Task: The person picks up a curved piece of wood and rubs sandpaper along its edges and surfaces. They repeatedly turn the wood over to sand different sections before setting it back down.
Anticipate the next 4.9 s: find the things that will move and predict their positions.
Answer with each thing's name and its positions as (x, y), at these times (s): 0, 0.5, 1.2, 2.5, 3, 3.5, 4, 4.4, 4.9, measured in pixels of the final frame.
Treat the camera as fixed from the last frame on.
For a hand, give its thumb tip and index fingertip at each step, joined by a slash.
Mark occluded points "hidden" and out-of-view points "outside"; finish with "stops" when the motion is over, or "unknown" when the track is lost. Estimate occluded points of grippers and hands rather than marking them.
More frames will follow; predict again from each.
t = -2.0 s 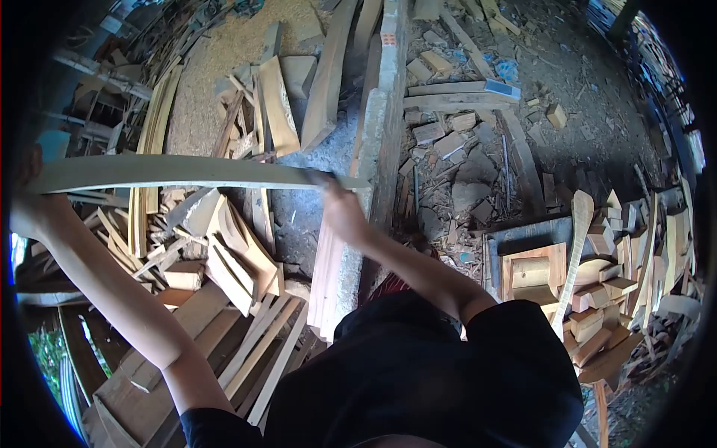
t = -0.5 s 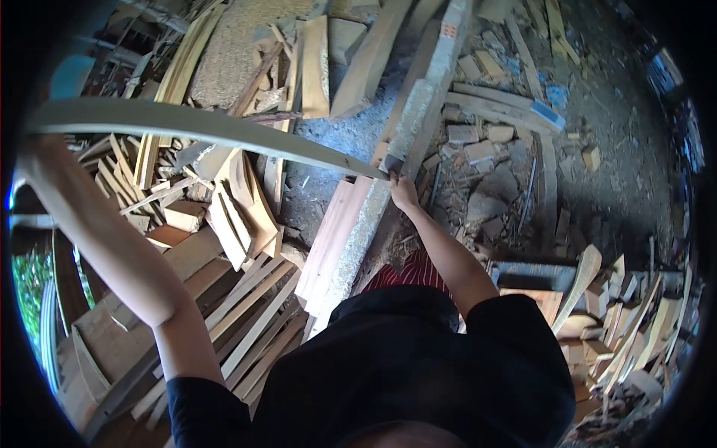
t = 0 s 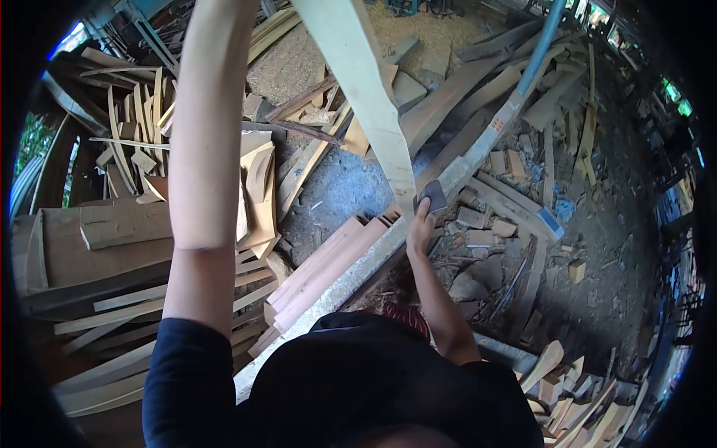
long curved pale wood slat: (301, 93) (310, 75) (263, 83) (240, 99) (244, 113) (262, 95) (219, 121) (152, 157) (148, 288)
dark gray sandpaper: (403, 196) (376, 154) (360, 187) (362, 175) (393, 198) (412, 210) (408, 216) (388, 210) (377, 223)

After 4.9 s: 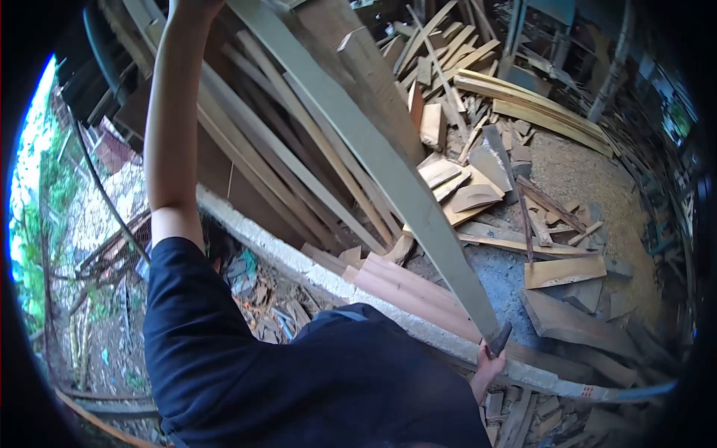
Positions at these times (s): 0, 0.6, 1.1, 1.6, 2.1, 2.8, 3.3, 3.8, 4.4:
long curved pale wood slat: (364, 140) (322, 133) (325, 141) (297, 138) (297, 138) (297, 138) (297, 138) (297, 138) hidden
long curved wood slat with dark marks: (274, 151) (274, 151) (274, 151) (274, 151) (274, 151) (248, 91) (246, 79) (279, 66) (319, 85)
dark gray sandpaper: (499, 340) (443, 261) (469, 331) (448, 296) (441, 293) (431, 287) (425, 273) (418, 258) (435, 310)
left hand: outside outside (285, 47)/(296, 45) (282, 71)/(286, 69) (278, 100)/(269, 95) (261, 112)/(242, 121) (267, 105)/(264, 107) (278, 99)/(278, 95) (328, 95)/(334, 93)
right hand: (507, 343)/(503, 333) (455, 271)/(442, 265) (478, 340)/(472, 330) (464, 302)/(456, 295) (457, 292)/(446, 290) (447, 282)/(436, 282) (434, 261)/(424, 261) (427, 250)/(419, 251) (443, 305)/(436, 307)

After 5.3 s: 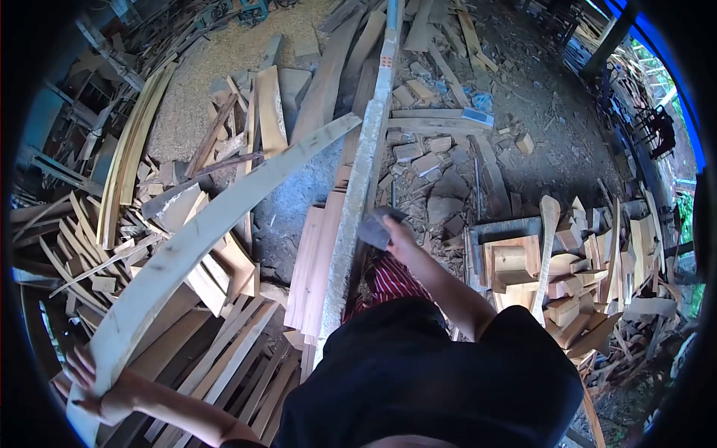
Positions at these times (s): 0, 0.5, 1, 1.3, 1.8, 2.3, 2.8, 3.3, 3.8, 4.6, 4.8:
long curved wood slat with dark marks: (190, 241) (202, 191) (227, 103) (274, 72) (203, 61) (228, 60) (268, 49) (296, 60) (311, 66) (298, 71) (292, 71)
dark gray sandpaper: (379, 227) (407, 175) (355, 129) (361, 121) (353, 124) (366, 119) (355, 109) (367, 124) (364, 120) (368, 130) (376, 125)
left hand: (75, 402)/(58, 371) (39, 307)/(33, 274) unknown
right hand: (385, 215)/(383, 217) (407, 170)/(413, 175) (354, 132)/(354, 135) (362, 128)/(360, 123) (356, 132)/(356, 138) (366, 121)/(361, 126) (355, 114)/(348, 135) (362, 126)/(359, 145) (365, 121)/(359, 140) (367, 131)/(363, 142) (373, 128)/(370, 129)

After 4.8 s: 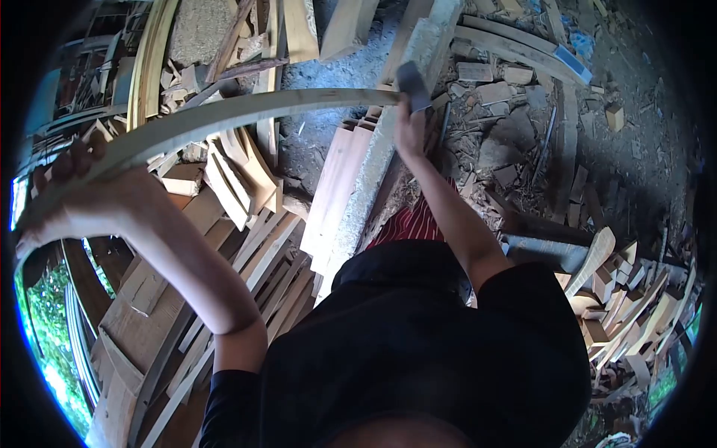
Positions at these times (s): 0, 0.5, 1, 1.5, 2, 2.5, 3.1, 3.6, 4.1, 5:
long curved wood slat with dark marks: (174, 132) (143, 122) (130, 126) (173, 108) (215, 99) (185, 111) (155, 151) (157, 156) (144, 176) (179, 147)
dark gray sandpaper: (412, 86) (413, 84) (402, 73) (415, 77) (405, 79) (431, 90) (413, 81) (374, 80) (392, 85) (342, 102)
right hand: (405, 95)/(403, 87) (396, 88)/(384, 94) (373, 87)/(365, 89) (404, 85)/(399, 90) (395, 89)/(390, 108) (424, 92)/(423, 99) (406, 93)/(405, 110) (367, 95)/(365, 123) (388, 99)/(396, 118) (350, 115)/(345, 115)

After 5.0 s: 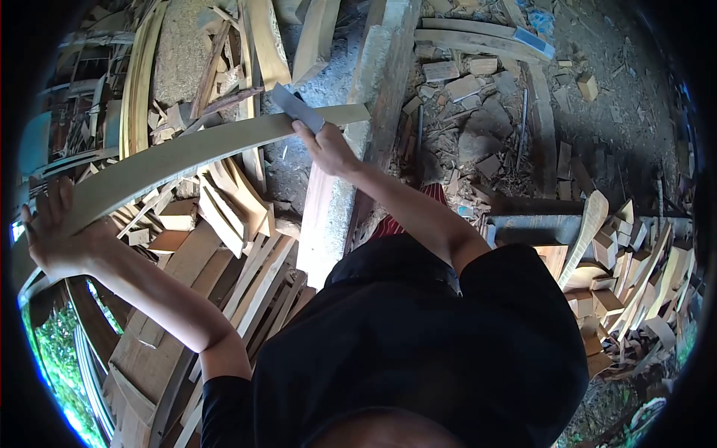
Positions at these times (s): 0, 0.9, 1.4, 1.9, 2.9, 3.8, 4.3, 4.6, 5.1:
long curved wood slat with dark marks: (162, 162) (94, 200) (78, 216) (296, 252) (220, 239) (209, 221) (190, 249) (185, 272) (183, 315)
dark gray sandpaper: (297, 109) (411, 109) (353, 140) (319, 222) (180, 317) (180, 319) (184, 229) (187, 207) (168, 218)
left hand: (35, 230)/(35, 202) (105, 169)/(90, 161) (183, 296)/(179, 278) (261, 303)/(263, 307) (160, 400)/(153, 385) (172, 391)/(166, 384) (176, 385)/(172, 375) (175, 387)/(166, 369) (174, 374)/(176, 367)
right hand: (304, 119)/(303, 121) (403, 106)/(410, 109) (384, 136)/(358, 120) (336, 229)/(312, 217) (181, 321)/(177, 305) (175, 319)/(170, 306) (179, 224)/(177, 210) (184, 194)/(182, 183) (179, 234)/(213, 243)

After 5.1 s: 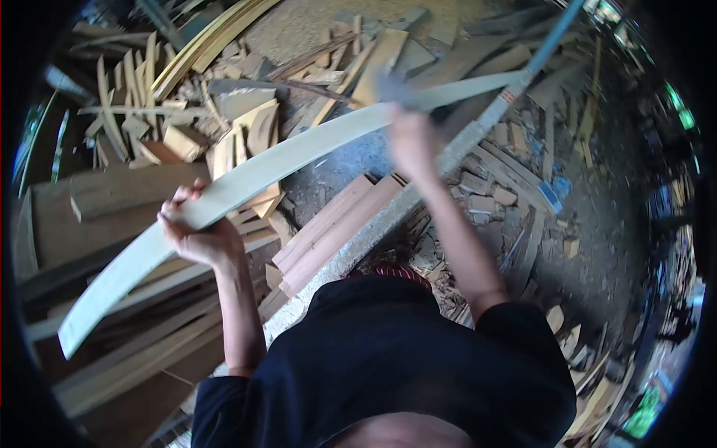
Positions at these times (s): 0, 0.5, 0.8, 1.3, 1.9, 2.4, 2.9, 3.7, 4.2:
long curved wood slat with dark marks: (274, 162) (321, 150) (331, 145) (350, 142) (384, 85) (364, 90) (376, 91) (430, 92) (434, 105)
dark gray sandpaper: (392, 90) (371, 120) (399, 108) (446, 100) (419, 67) (414, 82) (449, 80) (491, 70) (507, 68)
left hand: (161, 218)/(178, 210) (180, 216)/(190, 214) (174, 212)/(186, 211) (163, 220)/(177, 212) (288, 84)/(307, 81) (290, 97)/(304, 96) (279, 102)/(290, 99) (348, 72)/(363, 66) (351, 80)/(361, 75)
right hand: (386, 105)/(389, 138) (367, 131)/(361, 125) (400, 116)/(403, 124) (450, 116)/(451, 118) (427, 87)/(419, 70) (419, 102)/(406, 77) (449, 96)/(441, 78) (490, 80)/(487, 68) (508, 77)/(505, 70)

